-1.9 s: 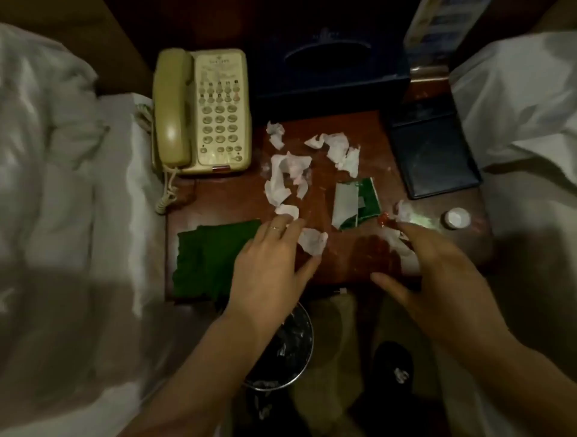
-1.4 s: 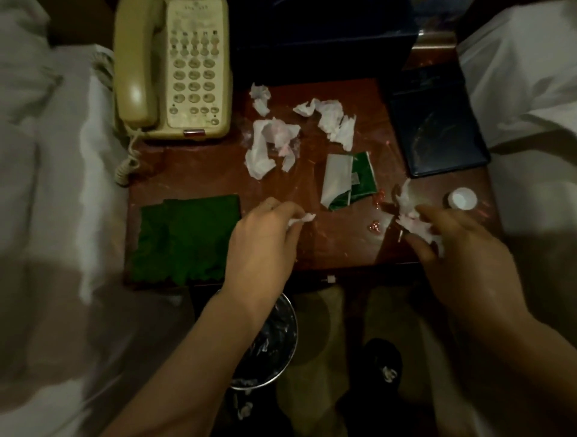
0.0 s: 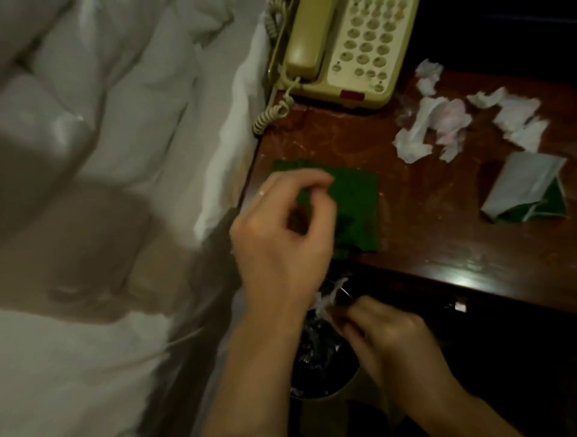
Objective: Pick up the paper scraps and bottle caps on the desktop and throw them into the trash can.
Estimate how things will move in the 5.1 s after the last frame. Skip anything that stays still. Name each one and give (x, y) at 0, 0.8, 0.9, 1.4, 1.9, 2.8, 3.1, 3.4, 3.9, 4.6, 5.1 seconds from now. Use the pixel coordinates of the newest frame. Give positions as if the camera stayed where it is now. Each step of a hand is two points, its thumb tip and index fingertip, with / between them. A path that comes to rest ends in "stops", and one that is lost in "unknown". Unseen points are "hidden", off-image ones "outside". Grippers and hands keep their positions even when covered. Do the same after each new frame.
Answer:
crumpled white paper scrap: (328, 299) (314, 312) (314, 312) (314, 312) (314, 312) (314, 312) hidden hidden hidden hidden hidden
green and white wrapper: (526, 187) (526, 187) (526, 187) (491, 184) (465, 176) (332, 327) (330, 341) stops
long white paper scrap: (416, 133) (416, 133) (422, 146) (405, 162) (396, 241) hidden hidden hidden hidden hidden hidden
pinkish crumpled paper scrap: (450, 121) (450, 121) (450, 121) (450, 121) (450, 121) (450, 121) (450, 121) (432, 153) hidden hidden hidden
small crumpled white paper scrap: (428, 77) (428, 77) (428, 77) (428, 77) (428, 77) (428, 77) (428, 77) (428, 77) (428, 77) (435, 77) (436, 119)
clear plastic wrapper: hidden hidden (438, 136) (438, 136) (438, 136) (438, 136) (438, 136) (438, 136) (453, 129) hidden hidden
twisted white paper scrap: (516, 116) (516, 116) (516, 116) (516, 116) (516, 116) (516, 116) (516, 116) (516, 116) (506, 108) (490, 112) (504, 129)
left hand: (317, 188)/(332, 178) (434, 162)/(455, 104) (435, 165)/(451, 78) (404, 168)/(397, 166) (403, 248)/(401, 234) (310, 298)/(313, 293) (385, 237)/(387, 220) (472, 161)/(471, 126) (428, 126)/(435, 110) (432, 79)/(445, 29) (450, 120)/(429, 114)
right hand: (345, 321)/(335, 318) (536, 218)/(547, 190) (523, 211)/(538, 176) (486, 199)/(496, 185) (487, 240)/(494, 230) (331, 350)/(323, 328) (414, 329)/(410, 295) outside (506, 130)/(505, 80) (501, 114)/(486, 106) (512, 133)/(505, 120)

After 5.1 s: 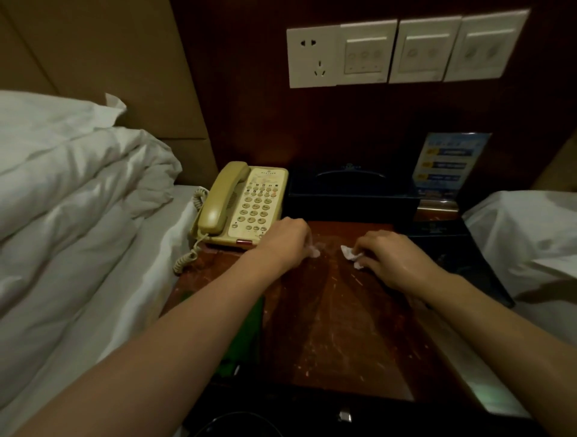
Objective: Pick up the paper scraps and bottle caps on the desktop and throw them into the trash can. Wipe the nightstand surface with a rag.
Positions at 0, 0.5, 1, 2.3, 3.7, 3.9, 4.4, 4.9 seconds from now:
small crumpled white paper scrap: (313, 251) (268, 314) outside hidden hidden hidden hidden hidden
twisted white paper scrap: (352, 256) (334, 292) outside hidden hidden hidden hidden hidden
green rag: (243, 338) (243, 338) (243, 338) (243, 338) (243, 338) (243, 338) (230, 317) (240, 314)
left hand: (319, 252)/(306, 249) (268, 318)/(270, 314) outside (343, 403)/(343, 379) outside/(171, 415) (170, 388)/(177, 364) (196, 361)/(200, 332) (208, 335)/(216, 324)
right hand: (357, 258)/(353, 249) (336, 308)/(340, 292) outside (517, 390)/(518, 361) outside outside/(229, 413) (225, 375)/(230, 327) (234, 344)/(230, 326)

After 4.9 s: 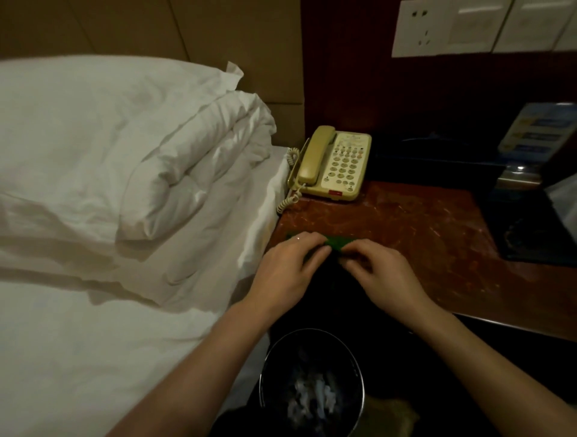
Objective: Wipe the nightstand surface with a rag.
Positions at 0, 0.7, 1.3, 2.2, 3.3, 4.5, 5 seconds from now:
green rag: (334, 247) (392, 273) (419, 296) (435, 309) (407, 268) (345, 229) (302, 223)
left hand: (327, 248)/(329, 244) (375, 243)/(363, 240) (374, 248)/(370, 213) (412, 318)/(379, 221) (336, 264)/(341, 252) (289, 245)/(290, 231) (303, 253)/(294, 237)
right hand: (341, 260)/(337, 248) (439, 207)/(426, 210) (500, 242)/(464, 235) (485, 330)/(477, 275) (354, 264)/(388, 247) (304, 231)/(314, 221) (308, 227)/(314, 207)

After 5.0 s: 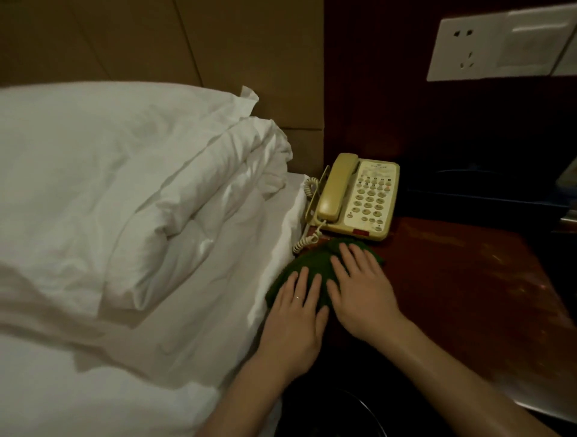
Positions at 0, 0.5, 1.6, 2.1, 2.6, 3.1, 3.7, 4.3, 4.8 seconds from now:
green rag: (323, 268) (324, 274) (423, 312) (437, 286) (415, 268) (481, 273) (503, 308) outside outside
dark leather notepad holder: (559, 270) (559, 270) (559, 270) (559, 270) (559, 270) (559, 270) (559, 270) (559, 270) outside
left hand: (325, 306)/(312, 282) (345, 318)/(337, 288) (390, 325)/(395, 296) (341, 247)/(338, 222) (340, 198)/(320, 204) (343, 207)/(321, 221) (406, 256)/(391, 221) (553, 304)/(553, 296) outside/(547, 294)
right hand: (330, 274)/(336, 249) (332, 274)/(329, 246) (413, 283)/(417, 254) (415, 271)/(418, 245) (390, 250)/(392, 227) (458, 254)/(463, 234) (471, 293)/(470, 264) (519, 360)/(505, 318) outside/(563, 351)

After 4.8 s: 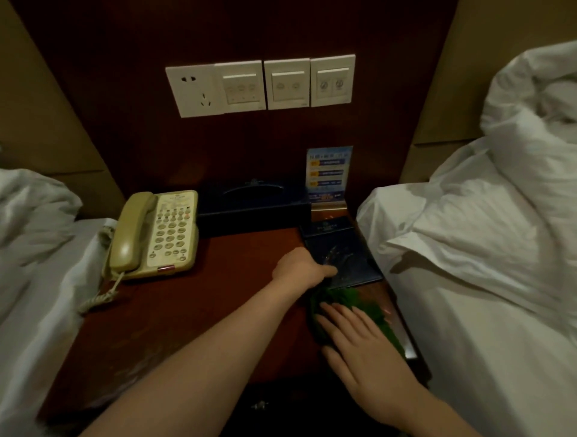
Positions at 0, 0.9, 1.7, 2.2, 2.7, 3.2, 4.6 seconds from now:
green rag: (353, 313) (353, 312) (313, 311) (314, 310) (373, 317) (329, 305) (346, 259)
dark leather notepad holder: (343, 254) (335, 252) (182, 336) (174, 345) (174, 345) (174, 345) (225, 331)
left hand: (339, 270)/(315, 271) (322, 232)/(299, 222) (153, 307)/(143, 295) (286, 372)/(277, 341) (271, 408)/(263, 351) (287, 412)/(274, 361) (234, 357)/(246, 330)
right hand: (324, 345)/(316, 315) (323, 345)/(314, 313) (287, 331)/(285, 296) (292, 321)/(288, 292) (365, 334)/(366, 304) (308, 320)/(303, 290) (326, 251)/(330, 234)

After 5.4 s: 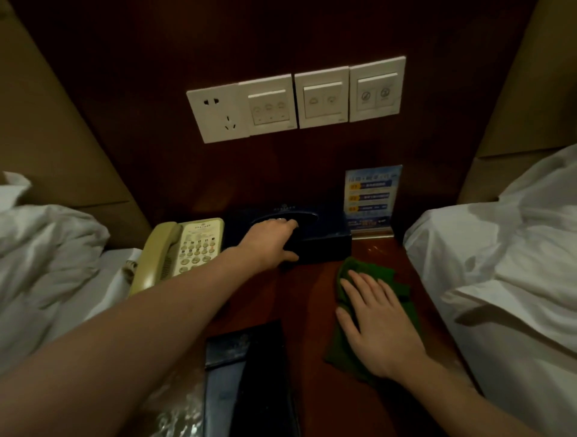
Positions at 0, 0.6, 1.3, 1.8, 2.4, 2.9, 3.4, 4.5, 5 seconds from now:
green rag: (371, 311) (384, 311) (319, 281) (375, 317) (401, 309) (397, 305) (308, 272) (287, 269) (365, 254)
dark blue tissue box: (287, 229) (266, 258) (223, 398) (188, 396) (217, 376) stops
blue acrylic sign stand: (371, 200) (371, 200) (371, 200) (371, 200) (371, 200) (367, 203) (241, 211) hidden (161, 323)
left hand: (298, 256)/(295, 224) (279, 311)/(285, 255) outside/(243, 428) outside/(228, 386) (347, 249)/(341, 237) (361, 210)/(354, 213) (236, 224)/(236, 239) unknown
right hand: (340, 305)/(343, 275) (343, 309)/(340, 278) (286, 293)/(285, 266) (342, 310)/(340, 280) (373, 306)/(368, 277) (368, 301)/(365, 271) (279, 288)/(277, 264) (258, 283)/(257, 259) (341, 244)/(347, 228)

